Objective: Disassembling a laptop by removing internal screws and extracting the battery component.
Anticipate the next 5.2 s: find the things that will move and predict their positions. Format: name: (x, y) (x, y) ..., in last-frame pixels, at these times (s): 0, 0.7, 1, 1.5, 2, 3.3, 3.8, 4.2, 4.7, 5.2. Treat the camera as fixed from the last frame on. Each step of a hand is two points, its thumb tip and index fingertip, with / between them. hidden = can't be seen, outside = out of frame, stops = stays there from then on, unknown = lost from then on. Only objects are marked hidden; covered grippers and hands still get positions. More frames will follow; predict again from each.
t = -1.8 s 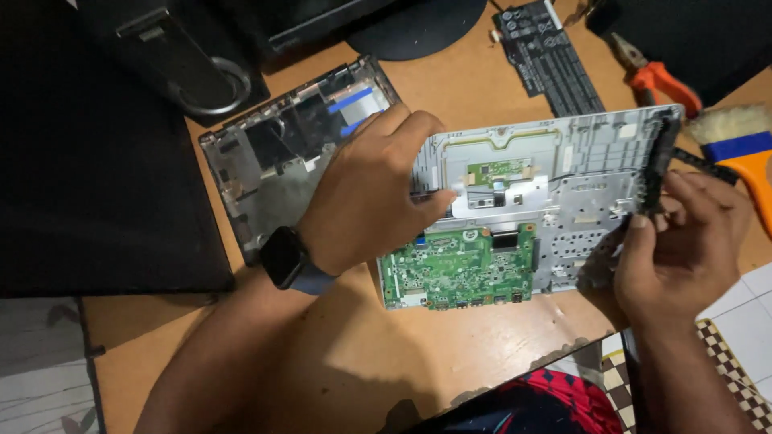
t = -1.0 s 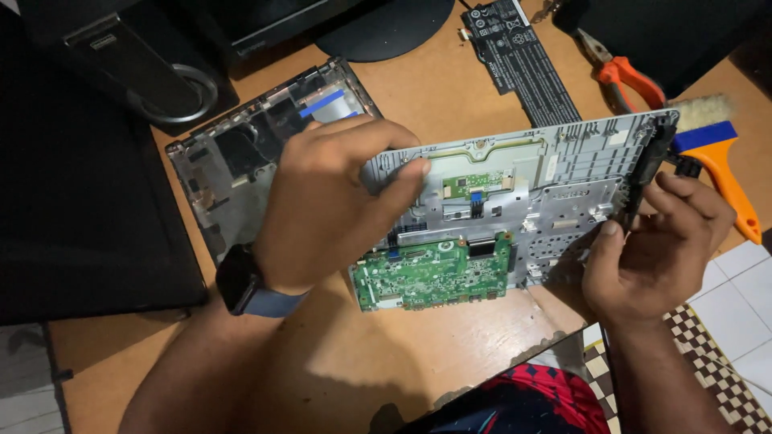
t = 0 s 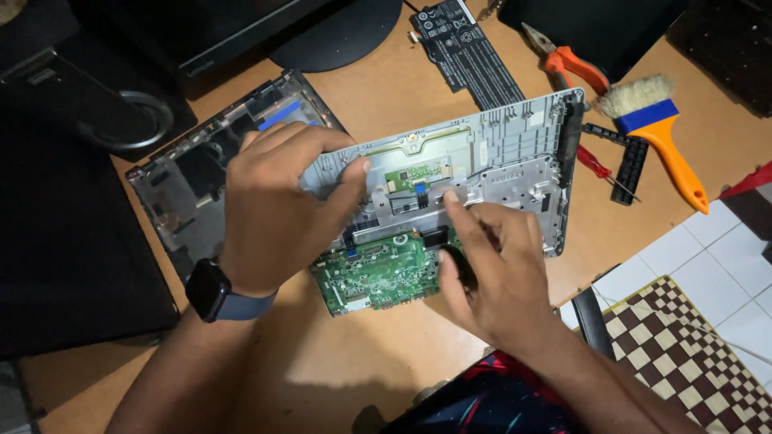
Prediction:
left hand: (362, 160)/(351, 156) (362, 162)/(350, 160) (361, 163)/(358, 161) (356, 162)/(356, 164) (334, 176)/(355, 150) (335, 208)/(365, 178) (331, 196)/(364, 176) (328, 195)/(366, 180) (331, 184)/(357, 177) (333, 182)/(363, 179)
right hand: (444, 250)/(454, 199) (481, 226)/(477, 183) (485, 215)/(496, 165) (508, 205)/(511, 166) (530, 159)/(571, 95) (534, 156)/(589, 103) (536, 156)/(592, 103) (534, 160)/(589, 104) (539, 156)/(598, 101) (540, 157)/(599, 102)

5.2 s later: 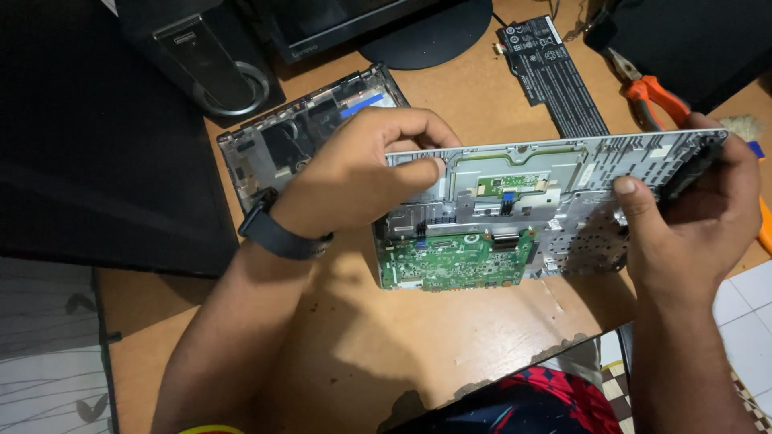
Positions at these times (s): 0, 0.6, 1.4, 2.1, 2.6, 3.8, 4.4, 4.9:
left hand: (434, 164)/(459, 167) (440, 165)/(460, 175) (443, 165)/(460, 178) (449, 173)/(453, 178) stops
right hand: (627, 174)/(703, 130) (626, 175)/(702, 130) (626, 175)/(704, 129) (627, 176)/(703, 130) (624, 175)/(703, 130) (578, 211)/(604, 185) (457, 216)/(488, 206) (499, 197)/(504, 187)

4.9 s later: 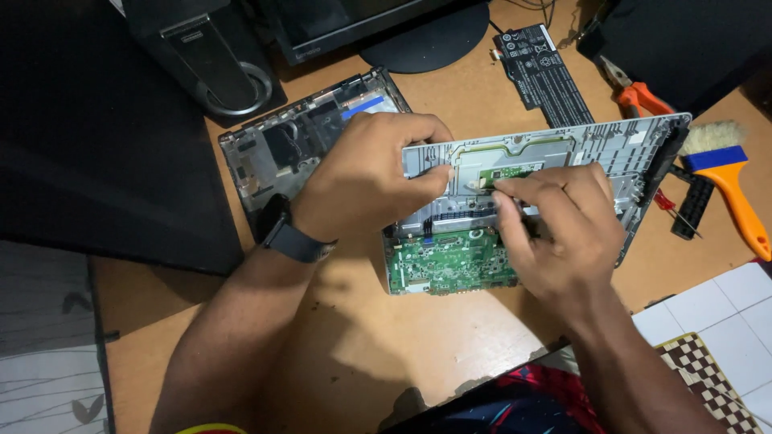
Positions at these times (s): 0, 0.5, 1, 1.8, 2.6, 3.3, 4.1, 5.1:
silver laptop top case with green motherboard: (521, 203) (521, 203) (534, 207) (549, 236) (559, 257) (549, 214) (537, 208) (521, 200)
left hand: (448, 164)/(449, 159) (450, 164)/(449, 159) (468, 184)/(460, 183) (469, 254)/(479, 248) (454, 298)/(477, 278) (433, 250)/(460, 232) (440, 218)/(460, 202) (447, 201)/(464, 181)
right hand: (497, 192)/(502, 183) (502, 187)/(504, 186) (492, 217)/(503, 210) (502, 258)/(521, 258) (507, 292)/(531, 288) (490, 229)/(520, 231) (497, 209)/(516, 212) (513, 197)/(501, 199)

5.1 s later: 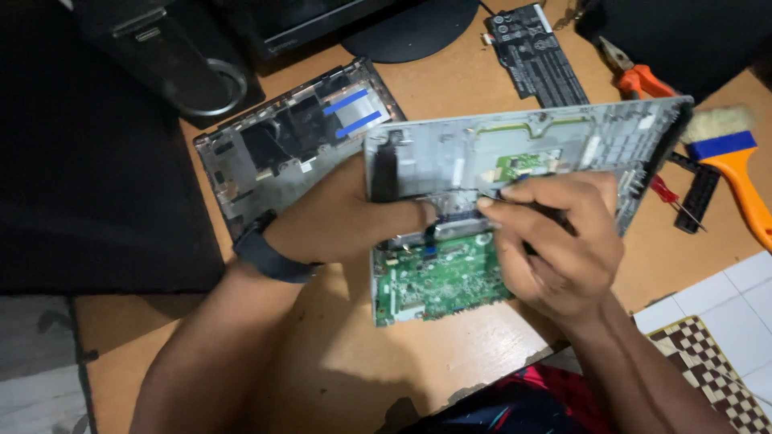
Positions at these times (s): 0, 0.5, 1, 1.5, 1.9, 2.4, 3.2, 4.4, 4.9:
silver laptop top case with green motherboard: (513, 205) (473, 184) (475, 176) (485, 170) (484, 169) (483, 177) (490, 177) (495, 174) (500, 167)
small red screwdriver: (673, 201) (620, 169) (605, 259) (541, 189) (535, 192) (522, 204) (529, 200) hidden (552, 215)
left hand: (433, 208)/(451, 183) (396, 188)/(388, 145) (406, 188)/(382, 202) (413, 177)/(404, 143) (412, 174)/(405, 149) (430, 177)/(442, 174) (426, 184)/(420, 155) (432, 177)/(432, 153) (435, 169)/(422, 163)
right hand: (504, 201)/(490, 204) (616, 181)/(621, 159) (623, 274)/(628, 246) (566, 208)/(577, 192) (559, 209)/(569, 193) (532, 214)/(536, 197) (538, 215)/(531, 205) (498, 193)/(504, 207) (541, 209)/(526, 182)

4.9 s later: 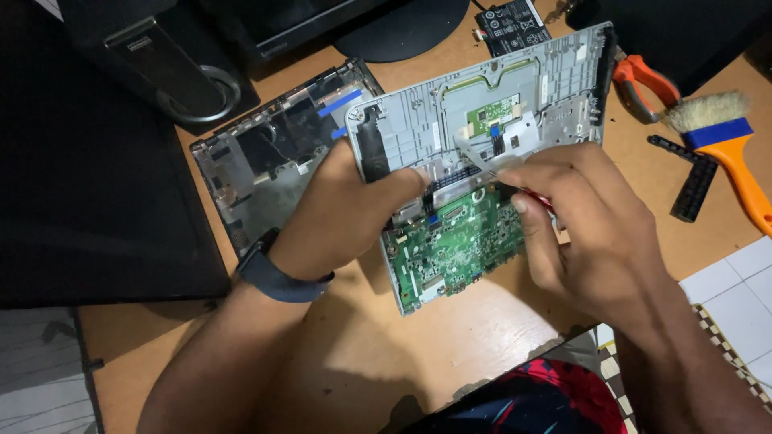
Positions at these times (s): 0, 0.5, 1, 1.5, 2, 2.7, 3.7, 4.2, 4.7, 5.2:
silver laptop top case with green motherboard: (485, 163) (470, 148) (447, 150) (425, 150) (431, 145) (468, 140) stops
small red screwdriver: (531, 197) (561, 236) (589, 242) outside hidden hidden hidden hidden hidden hidden
left hand: (424, 173)/(412, 169) (396, 148)/(390, 124) (372, 154)/(370, 137) (353, 159)/(350, 122) (357, 159)/(352, 112) (394, 162)/(384, 145) (394, 169)/(382, 178) (397, 165)/(397, 167) (397, 172)/(387, 159) (398, 176)/(392, 182)
right hand: (527, 196)/(509, 173) (535, 228)/(522, 212) (606, 222)/(605, 210) outside outside (505, 248)/(504, 224) (476, 177)/(449, 155) (475, 178)/(446, 158) (476, 175)/(444, 157) (455, 163)/(444, 156)

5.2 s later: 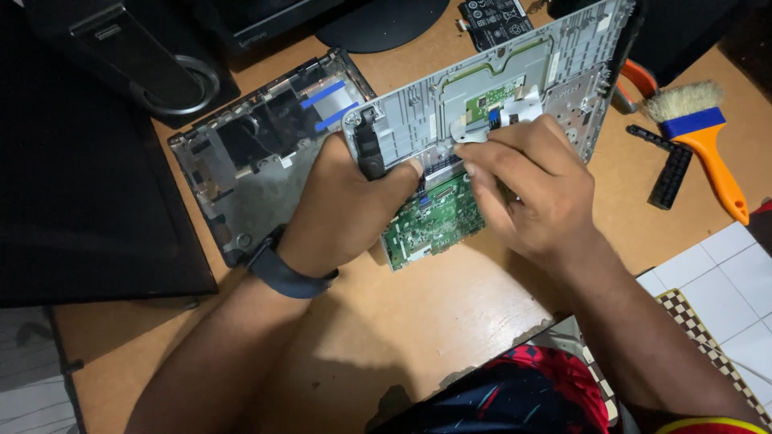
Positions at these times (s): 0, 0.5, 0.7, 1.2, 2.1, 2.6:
silver laptop top case with green motherboard: (485, 137) (487, 136) (482, 131) (481, 133) (461, 121) (434, 130)
left hand: (410, 167)/(404, 173) (410, 166)/(391, 181) (403, 160)/(378, 149) (405, 160)/(371, 159) (386, 131)/(357, 145) (351, 97)/(362, 88)
right hand: (473, 158)/(463, 150) (469, 148)/(457, 151) (481, 149)/(457, 146) (488, 175)/(464, 149) (563, 166)/(549, 136) (630, 237)/(617, 223)

